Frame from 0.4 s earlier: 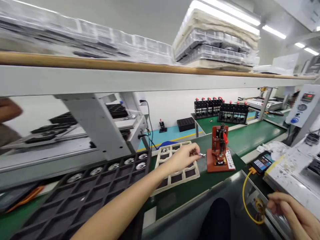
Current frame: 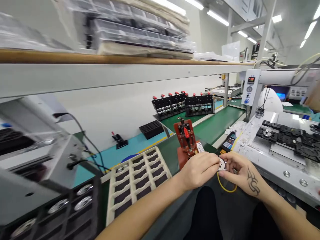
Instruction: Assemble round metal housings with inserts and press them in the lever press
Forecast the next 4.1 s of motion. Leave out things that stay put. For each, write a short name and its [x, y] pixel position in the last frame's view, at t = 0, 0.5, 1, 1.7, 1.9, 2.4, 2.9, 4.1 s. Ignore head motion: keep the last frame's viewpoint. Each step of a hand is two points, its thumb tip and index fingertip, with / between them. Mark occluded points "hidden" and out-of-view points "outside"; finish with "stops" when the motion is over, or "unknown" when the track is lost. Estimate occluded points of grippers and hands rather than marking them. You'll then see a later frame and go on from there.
round metal housing: [221, 165] [290, 158] outside [265, 130] [264, 131] [276, 129] stops
round metal housing: [267, 133] [267, 133] [267, 131] [250, 125] [248, 129] [253, 166] [271, 203] [262, 188]
left hand: [217, 170]/[223, 168] [259, 141]/[265, 133] [265, 137]/[264, 132] [250, 132]/[250, 123] [249, 136]/[249, 126] [252, 173]/[252, 163] [271, 212]/[276, 204] [267, 197]/[262, 185]
right hand: [219, 173]/[219, 160] [280, 164]/[283, 158] outside [263, 133]/[265, 135] [262, 132]/[264, 132] outside [285, 201]/[282, 196] [285, 200]/[283, 199]

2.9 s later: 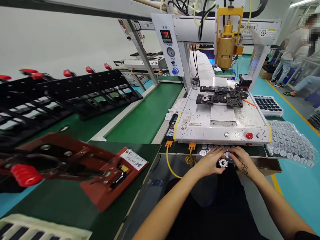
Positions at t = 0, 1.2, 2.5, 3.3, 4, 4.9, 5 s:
round metal housing: [222, 163] [211, 161] [198, 177] [200, 179] [196, 176] [167, 177] [164, 174]
round silver insert disc: [227, 155] [228, 161] [209, 174] [203, 178] [199, 174] [174, 169] [172, 166]
red-handled press lever: [26, 175] [26, 175] [26, 175] [26, 175] [26, 175] [26, 175] [14, 170]
left hand: [223, 169]/[226, 161] [216, 168]/[211, 158] [195, 178]/[202, 166] [198, 179]/[204, 166] [197, 180]/[198, 161] [77, 181]/[94, 178] [43, 180]/[67, 185]
right hand: [230, 154]/[228, 152] [228, 160]/[228, 158] [212, 171]/[215, 176] [206, 174]/[210, 179] [201, 178]/[198, 176] [178, 176]/[169, 166] [177, 172]/[170, 162]

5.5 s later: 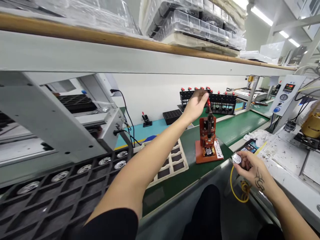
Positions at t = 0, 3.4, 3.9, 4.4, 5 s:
round metal housing: hidden hidden [319, 153] [302, 149] [302, 138]
round metal housing: [237, 159] [207, 153] hidden hidden hidden
round metal housing: hidden [183, 143] [271, 177] outside outside
red-handled press lever: [209, 101] [212, 128] stops
left hand: [207, 93]/[207, 94] [184, 142]/[181, 143] [270, 180]/[276, 181] [298, 152]/[299, 140] [304, 145]/[302, 136]
right hand: [235, 164]/[237, 155] [264, 183]/[254, 187] [267, 186]/[267, 170] outside outside

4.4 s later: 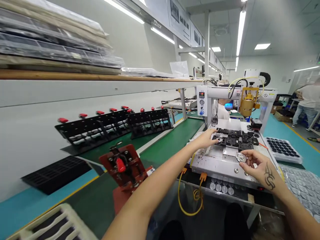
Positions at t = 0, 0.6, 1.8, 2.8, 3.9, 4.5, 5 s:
round metal housing: [219, 139] [216, 131] [210, 178] [226, 199] [207, 197] [201, 201] [199, 202]
round metal housing: [241, 157] [231, 141] [222, 129] [222, 129] [222, 129] hidden hidden
round silver insert disc: hidden hidden hidden hidden [224, 203] [220, 207] [217, 208]
left hand: [218, 142]/[218, 132] [219, 135]/[218, 129] [211, 189]/[211, 177] [227, 215]/[230, 204] [207, 199]/[211, 195] [202, 205]/[209, 198] [202, 207]/[209, 198]
right hand: [240, 164]/[240, 155] [230, 144]/[231, 140] [273, 177]/[284, 180] [239, 209]/[234, 208] [225, 199]/[228, 207] [222, 202]/[226, 211] [219, 202]/[223, 211]

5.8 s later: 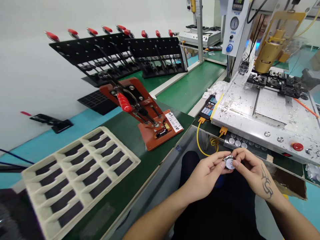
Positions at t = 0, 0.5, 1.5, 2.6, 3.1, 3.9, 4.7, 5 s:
round metal housing: [230, 163] [229, 162] [226, 156] [211, 160] [187, 142] [165, 125] [153, 135] [153, 135]
round metal housing: hidden hidden hidden hidden [142, 140] [148, 132] hidden hidden
round silver insert disc: hidden hidden hidden hidden hidden [158, 128] outside [34, 183]
round silver insert disc: [230, 163] [230, 164] [227, 156] [209, 164] [182, 146] [163, 125] [148, 135] [148, 135]
red-handled press lever: [125, 103] [125, 103] [125, 103] [125, 103] [125, 103] [125, 103] [125, 103] [52, 24]
left hand: [228, 163]/[232, 153] [230, 165]/[233, 155] [225, 159]/[224, 142] [203, 159]/[203, 142] [80, 20]/[99, 69] [164, 133]/[162, 131] [8, 197]/[27, 172] [23, 201]/[45, 167]
right hand: [234, 161]/[236, 166] [234, 160]/[236, 166] [228, 159]/[227, 158] [219, 158]/[212, 146] [200, 139]/[196, 126] [170, 128]/[170, 122] [158, 101]/[168, 107] outside/[66, 36]

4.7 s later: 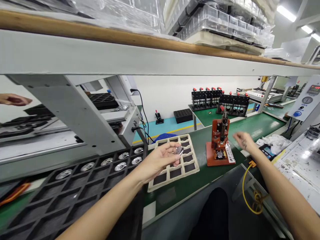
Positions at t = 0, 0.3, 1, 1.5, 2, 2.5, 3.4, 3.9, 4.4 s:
round metal housing: [178, 151] [193, 155] [212, 169] [224, 173] [226, 176] [226, 178] [200, 172] [99, 172] hidden
round silver insert disc: [178, 150] [191, 154] [212, 168] [220, 171] [222, 174] [223, 176] hidden hidden hidden
red-handled press lever: [222, 109] [225, 102] [229, 133] stops
left hand: [184, 155]/[182, 147] [193, 160]/[191, 148] [215, 182]/[213, 163] [223, 183]/[221, 164] [224, 182]/[222, 169] [225, 182]/[222, 171] [200, 168]/[198, 165] [103, 170]/[104, 170] [142, 160]/[142, 159]
right hand: [231, 134]/[233, 140] [229, 93]/[221, 103] [231, 153]/[227, 146] [224, 168]/[220, 167] [228, 174]/[221, 171] [229, 174]/[222, 171] [233, 182]/[228, 173] unknown

